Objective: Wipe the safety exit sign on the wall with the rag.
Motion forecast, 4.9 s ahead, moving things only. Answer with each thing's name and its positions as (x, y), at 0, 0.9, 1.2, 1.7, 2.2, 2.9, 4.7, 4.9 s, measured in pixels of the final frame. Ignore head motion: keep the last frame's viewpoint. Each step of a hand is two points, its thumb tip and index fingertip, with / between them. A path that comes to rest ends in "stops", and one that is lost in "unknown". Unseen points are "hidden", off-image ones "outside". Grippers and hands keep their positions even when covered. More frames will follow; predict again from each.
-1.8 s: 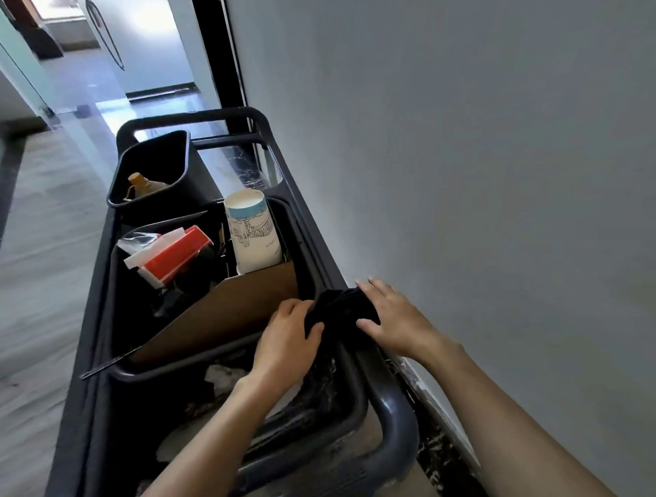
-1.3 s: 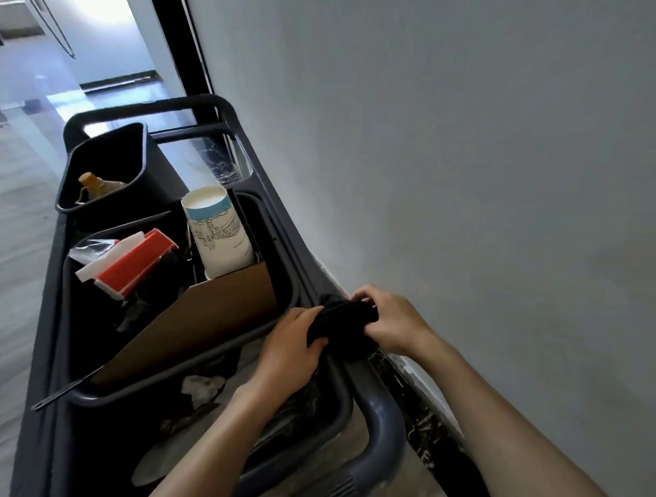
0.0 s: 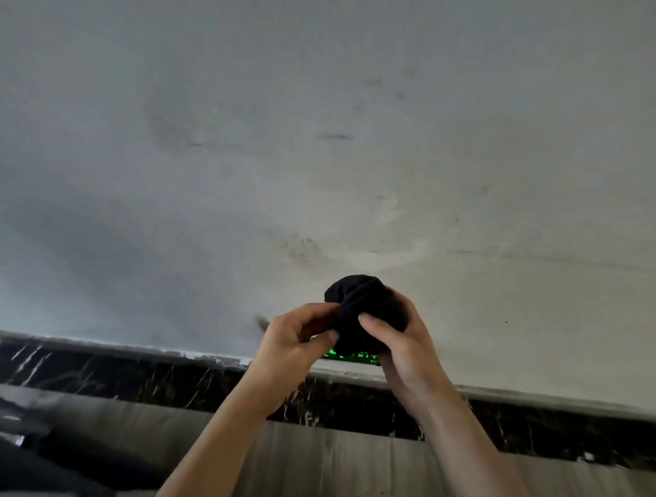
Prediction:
black rag: (362, 310) (346, 338) (278, 337) (286, 335) (343, 340) (363, 379) hidden hidden
left hand: (333, 335)/(345, 309) (305, 258)/(300, 234) stops
right hand: (356, 321)/(367, 291) (329, 349)/(338, 330) (277, 363)/(278, 335) (297, 357)/(296, 338) (343, 369)/(351, 346) (370, 375)/(374, 380) unknown

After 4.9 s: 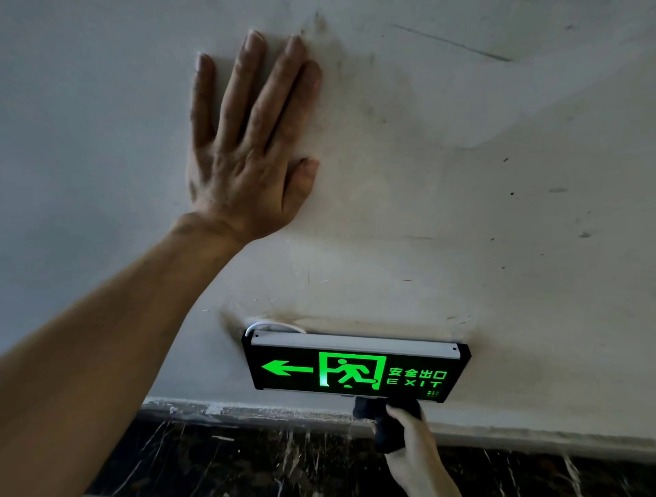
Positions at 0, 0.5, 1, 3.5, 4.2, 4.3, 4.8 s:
black rag: hidden hidden hidden (427, 381) (353, 396) (312, 392) (198, 354)

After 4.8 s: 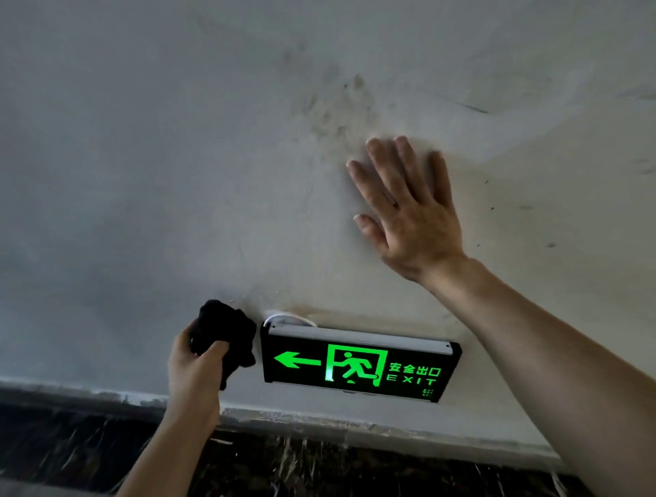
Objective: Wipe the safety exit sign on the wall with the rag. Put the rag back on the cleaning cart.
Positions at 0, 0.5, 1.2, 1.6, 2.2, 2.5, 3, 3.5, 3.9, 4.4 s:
black rag: (224, 336) (247, 331) (254, 365) (309, 426) (375, 369) (532, 167) hidden hidden hidden hidden
left hand: (226, 343)/(213, 318) (259, 347)/(244, 321) (256, 376)/(258, 352) (307, 424)/(304, 415) (382, 383)/(376, 325) (530, 190)/(495, 147) unknown
right hand: (361, 211)/(360, 159) (358, 204)/(360, 158) (355, 205)/(359, 157) (356, 206)/(357, 157) (425, 239)/(424, 190) outside/(541, 131) unknown

